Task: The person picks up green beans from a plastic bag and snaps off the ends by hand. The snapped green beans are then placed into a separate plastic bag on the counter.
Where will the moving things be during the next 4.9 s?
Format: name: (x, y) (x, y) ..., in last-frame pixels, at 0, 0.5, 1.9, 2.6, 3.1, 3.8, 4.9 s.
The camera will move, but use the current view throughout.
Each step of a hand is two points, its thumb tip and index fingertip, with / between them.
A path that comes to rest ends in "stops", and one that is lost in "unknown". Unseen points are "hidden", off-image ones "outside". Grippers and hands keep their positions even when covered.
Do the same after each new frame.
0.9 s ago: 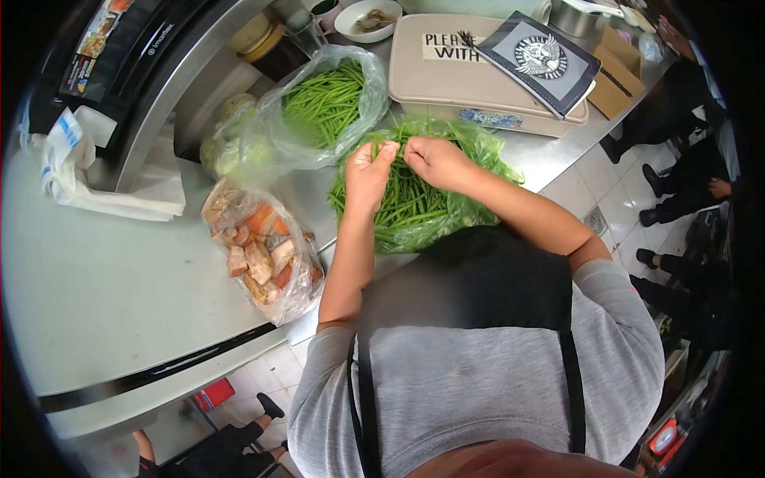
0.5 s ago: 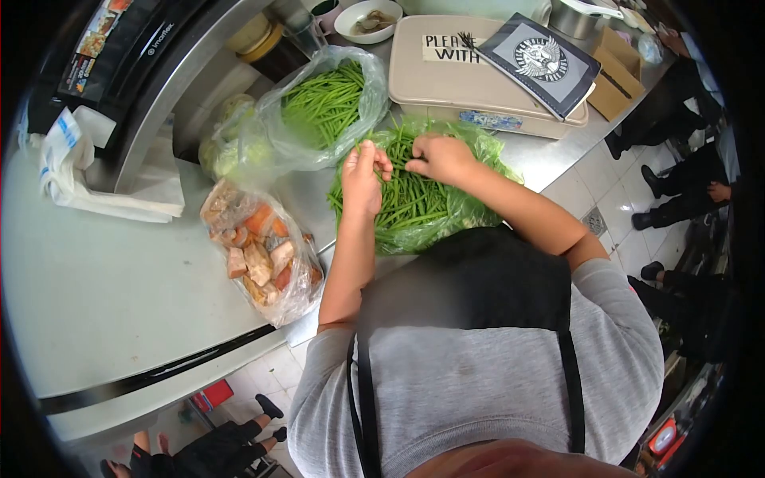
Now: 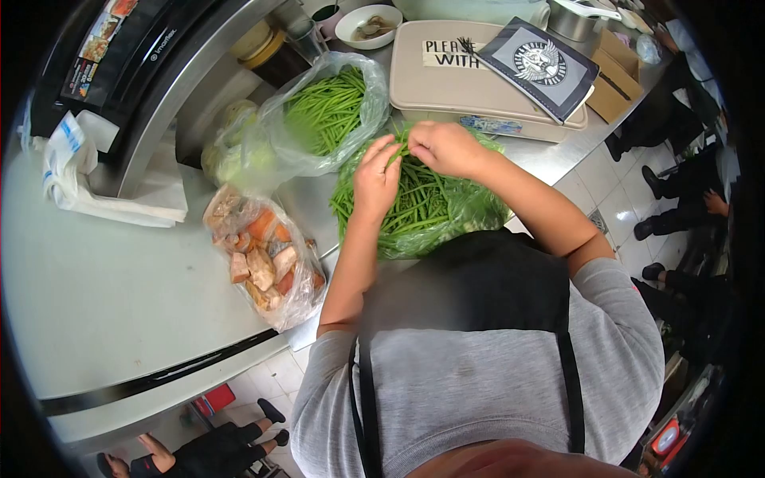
handful of green beans: (388, 161) (374, 164) (386, 160) (379, 170) (397, 177) (386, 165) (368, 178)
left hand: (397, 154)/(393, 144) (363, 145)/(370, 144) (398, 158)/(402, 161) (380, 147)/(388, 152) (411, 180)/(405, 180) (398, 165)/(398, 168) (359, 156)/(369, 163)
right hand: (415, 151)/(420, 147) (407, 159)/(410, 162) (420, 146)/(420, 143) (413, 159)/(412, 167) (431, 190)/(434, 187) (423, 126)/(419, 140) (422, 170)/(439, 167)

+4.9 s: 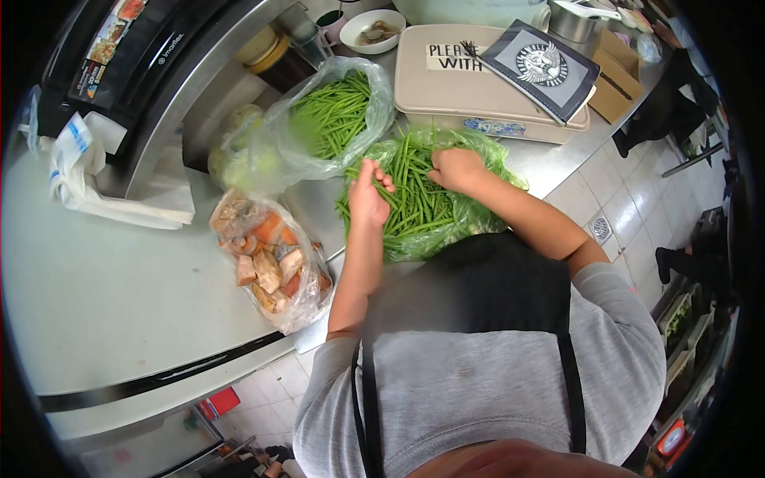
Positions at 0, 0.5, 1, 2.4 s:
handful of green beans: (374, 180) (394, 160) (388, 154) (346, 182)
left hand: (365, 159)/(375, 166) (402, 159)/(400, 155) (400, 146)/(403, 144) (347, 158)/(350, 159)
right hand: (427, 173)/(444, 169) (423, 147)/(429, 137) (423, 127)/(422, 136) (396, 182)/(387, 178)

